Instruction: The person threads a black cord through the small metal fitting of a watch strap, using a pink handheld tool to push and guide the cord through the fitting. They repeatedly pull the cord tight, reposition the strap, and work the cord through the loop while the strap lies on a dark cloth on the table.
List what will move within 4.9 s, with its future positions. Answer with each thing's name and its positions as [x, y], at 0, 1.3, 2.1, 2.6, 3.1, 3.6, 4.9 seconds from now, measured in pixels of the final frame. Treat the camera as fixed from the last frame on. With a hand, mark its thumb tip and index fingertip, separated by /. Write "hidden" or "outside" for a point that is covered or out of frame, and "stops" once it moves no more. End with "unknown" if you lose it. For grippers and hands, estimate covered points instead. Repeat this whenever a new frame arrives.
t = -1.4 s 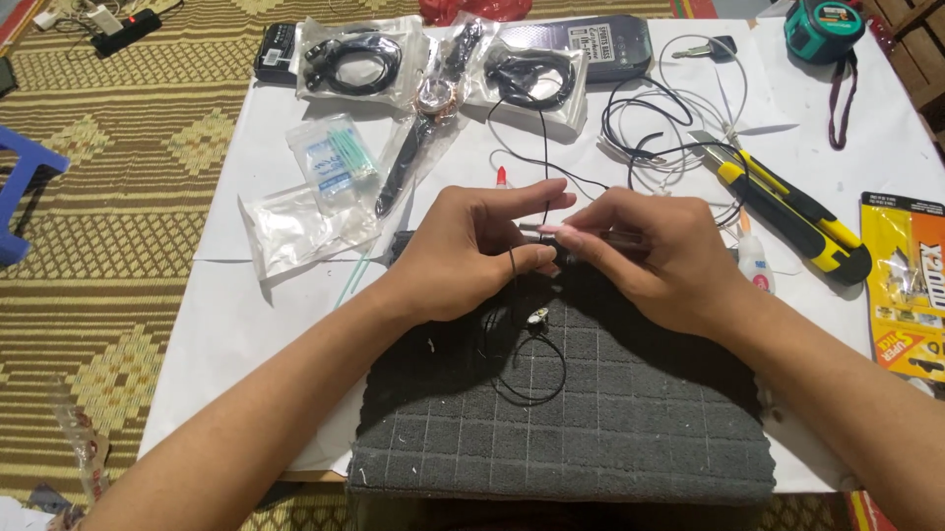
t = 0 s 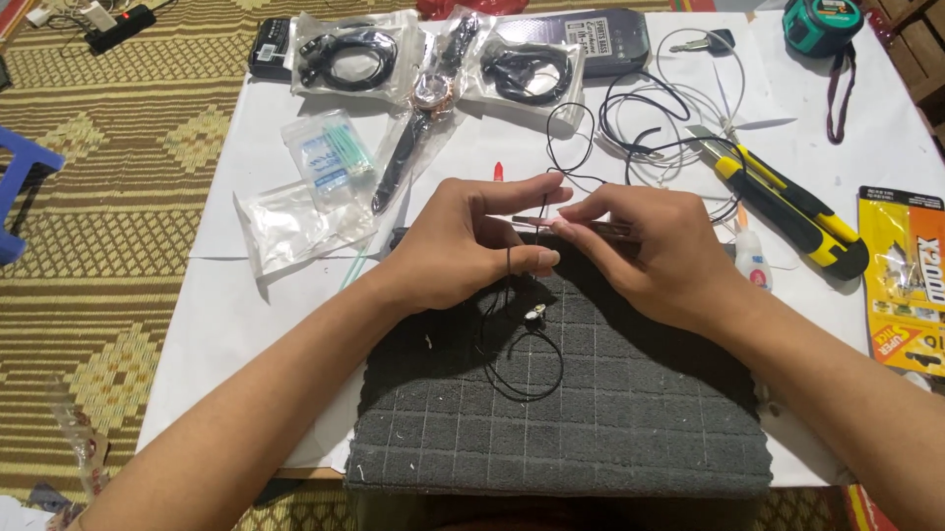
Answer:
black earphone cord: [540, 214] [524, 256] [536, 180] [571, 212] [567, 223] [549, 220] [548, 220]
pink handheld tool: [576, 226] [572, 216] [604, 207] [630, 174] [636, 170] [622, 183] [586, 237]
left hand: [552, 275]/[563, 179] [561, 296]/[580, 185] [547, 198]/[569, 199] [554, 213]/[568, 231] [559, 249]/[588, 214] [566, 251]/[568, 208] [567, 277]/[566, 199]
right hand: [566, 232]/[566, 221] [571, 229]/[560, 215] [590, 223]/[585, 212] [610, 190]/[612, 196] [616, 188]/[617, 188] [607, 213]/[616, 144] [576, 247]/[571, 240]

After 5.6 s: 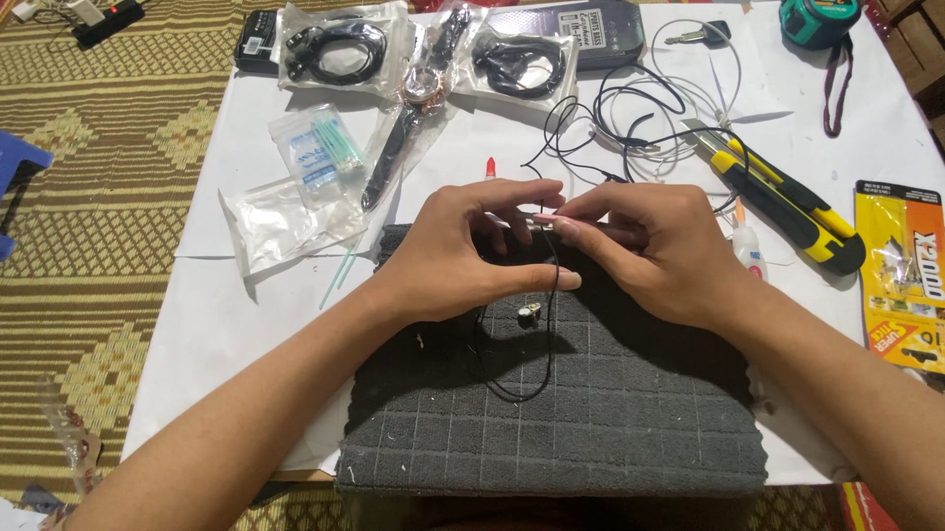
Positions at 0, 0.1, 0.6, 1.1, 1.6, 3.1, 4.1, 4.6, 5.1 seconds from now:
black earphone cord: [545, 233] [544, 233] [540, 218] [539, 208] [547, 209] [524, 198] [536, 214] stops
pink handheld tool: [582, 226] [582, 227] [585, 235] [580, 224] [578, 228] [566, 249] [578, 225] stops
left hand: [564, 288]/[565, 198] [563, 287]/[564, 191] [559, 291]/[562, 191] [551, 291]/[560, 176] [537, 253]/[557, 171] [537, 216]/[533, 171] [542, 263]/[555, 188] [542, 259]/[553, 178] [542, 258]/[554, 178]
right hand: [567, 232]/[560, 222] [568, 236]/[559, 226] [565, 248]/[563, 238] [564, 233]/[565, 221] [566, 239]/[549, 189] [563, 266]/[534, 238] [568, 236]/[549, 217] [570, 241]/[567, 232] [568, 238]/[569, 231]

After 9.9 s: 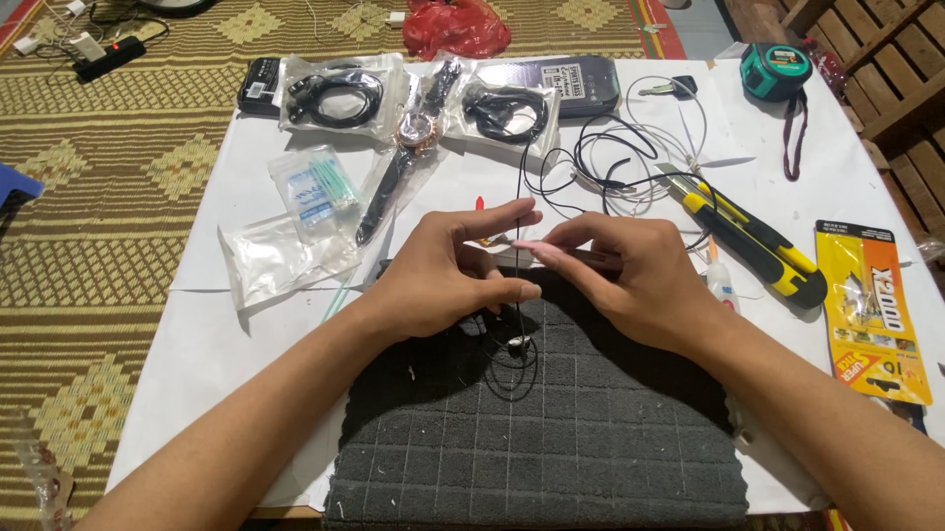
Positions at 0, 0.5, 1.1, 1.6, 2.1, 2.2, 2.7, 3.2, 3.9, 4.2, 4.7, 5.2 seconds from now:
right hand: [545, 260]/[544, 252] [541, 274]/[544, 258] [545, 273]/[546, 255] [542, 259]/[549, 247] [545, 254]/[538, 240] [548, 264]/[537, 254] [544, 259]/[535, 250] [542, 266]/[532, 253] [538, 267]/[532, 253] [543, 258]/[533, 240] [551, 268]/[540, 248] [551, 275]/[521, 243]

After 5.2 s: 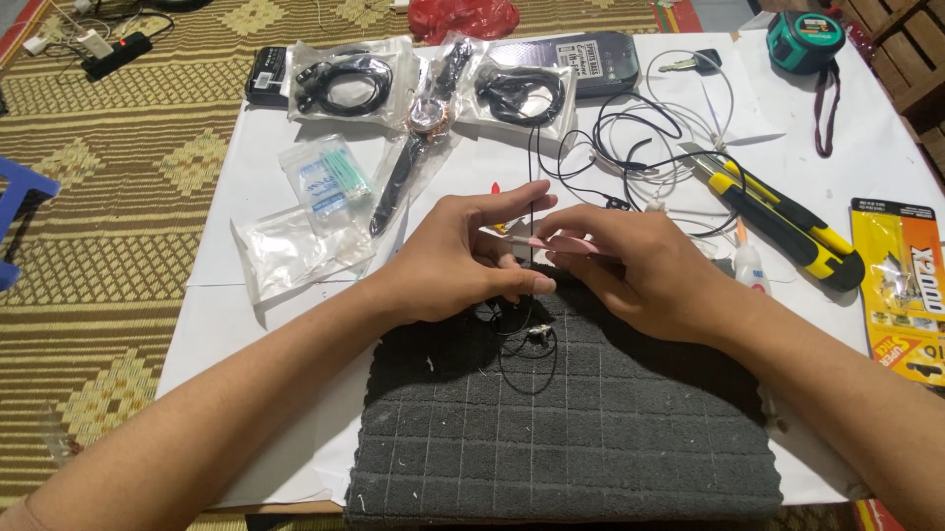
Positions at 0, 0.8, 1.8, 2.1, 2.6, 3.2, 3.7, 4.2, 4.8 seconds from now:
black earphone cord: [532, 224] [531, 222] [530, 223] [530, 223] [529, 222] [529, 222] [528, 223] [532, 219] [543, 240]
right hand: [564, 260]/[532, 228] [548, 247]/[553, 230] [552, 252]/[559, 240] [554, 251]/[558, 242] [557, 246]/[560, 234] [559, 233]/[555, 233] [547, 262]/[544, 245] [561, 243]/[557, 222] [559, 247]/[530, 211]

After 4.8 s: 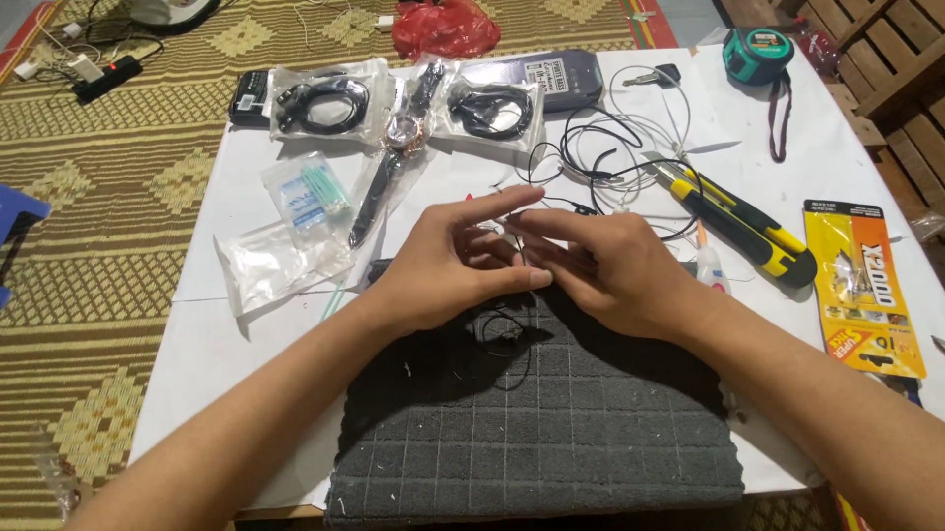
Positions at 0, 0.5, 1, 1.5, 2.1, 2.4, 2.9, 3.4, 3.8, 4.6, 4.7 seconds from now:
black earphone cord: [521, 248] [522, 236] [528, 222] [517, 247] [519, 243] [517, 248] [514, 236] stops
pink handheld tool: [549, 245] [559, 233] [554, 221] [564, 247] [558, 252] [554, 246] [555, 245] [552, 258] stops
left hand: [541, 283]/[534, 191] [535, 281]/[530, 176] [539, 284]/[550, 237] [530, 285]/[539, 216] [531, 295]/[536, 218] [533, 294]/[537, 209] [527, 290]/[528, 208] [529, 291]/[529, 204] [530, 294]/[528, 202] [531, 301]/[524, 191] [532, 300]/[524, 191]
right hand: [536, 254]/[508, 221] [539, 232]/[515, 193] [546, 227]/[525, 194] [544, 253]/[549, 239] [541, 252]/[542, 253] [547, 245]/[537, 242] [530, 257]/[530, 234] [531, 270]/[536, 256] [535, 271]/[541, 260] [526, 266]/[532, 258] [527, 266]/[531, 251]

